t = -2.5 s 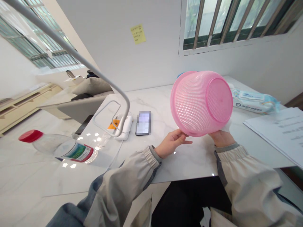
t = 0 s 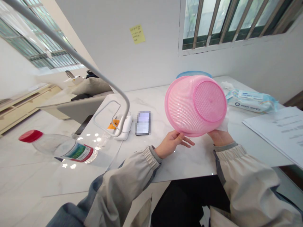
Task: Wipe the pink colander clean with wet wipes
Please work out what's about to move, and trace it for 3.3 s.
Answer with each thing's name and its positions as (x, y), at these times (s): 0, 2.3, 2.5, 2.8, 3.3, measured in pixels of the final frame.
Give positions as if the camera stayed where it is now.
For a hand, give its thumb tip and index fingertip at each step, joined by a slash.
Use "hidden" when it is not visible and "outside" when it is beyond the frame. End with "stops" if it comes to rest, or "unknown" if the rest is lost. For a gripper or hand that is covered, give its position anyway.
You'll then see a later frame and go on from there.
left hand: (186, 133)/(191, 135) (175, 124)/(178, 128) (181, 128)/(183, 130) (189, 135)/(189, 133) (189, 135)/(189, 135)

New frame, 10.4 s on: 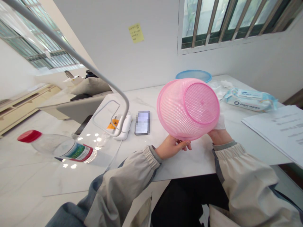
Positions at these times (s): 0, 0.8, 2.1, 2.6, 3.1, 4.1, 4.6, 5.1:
left hand: (193, 142)/(190, 148) (193, 142)/(190, 148) (193, 141)/(191, 150) (191, 140)/(193, 146) (190, 139)/(190, 146) (187, 136)/(187, 143) (190, 140)/(189, 145) (190, 140)/(188, 145)

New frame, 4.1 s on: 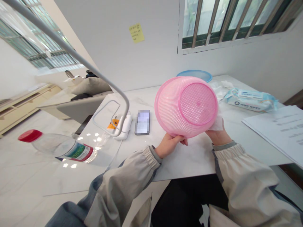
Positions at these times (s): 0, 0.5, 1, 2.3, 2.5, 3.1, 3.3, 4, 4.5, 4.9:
pink plastic colander: (187, 107) (185, 110) (185, 110) (184, 115) (184, 115) (184, 115) (184, 115) (185, 115) (185, 115) (188, 111)
left hand: (187, 136)/(187, 143) (190, 141)/(189, 145) (190, 141)/(188, 145) (191, 145)/(193, 153) (191, 145)/(193, 153) (191, 145)/(193, 153) (191, 145)/(193, 152) (189, 143)/(192, 151) (190, 144)/(192, 152) (189, 139)/(190, 147)

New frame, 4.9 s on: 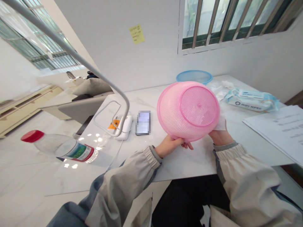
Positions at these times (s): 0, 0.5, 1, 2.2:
pink plastic colander: (188, 111) (192, 106) stops

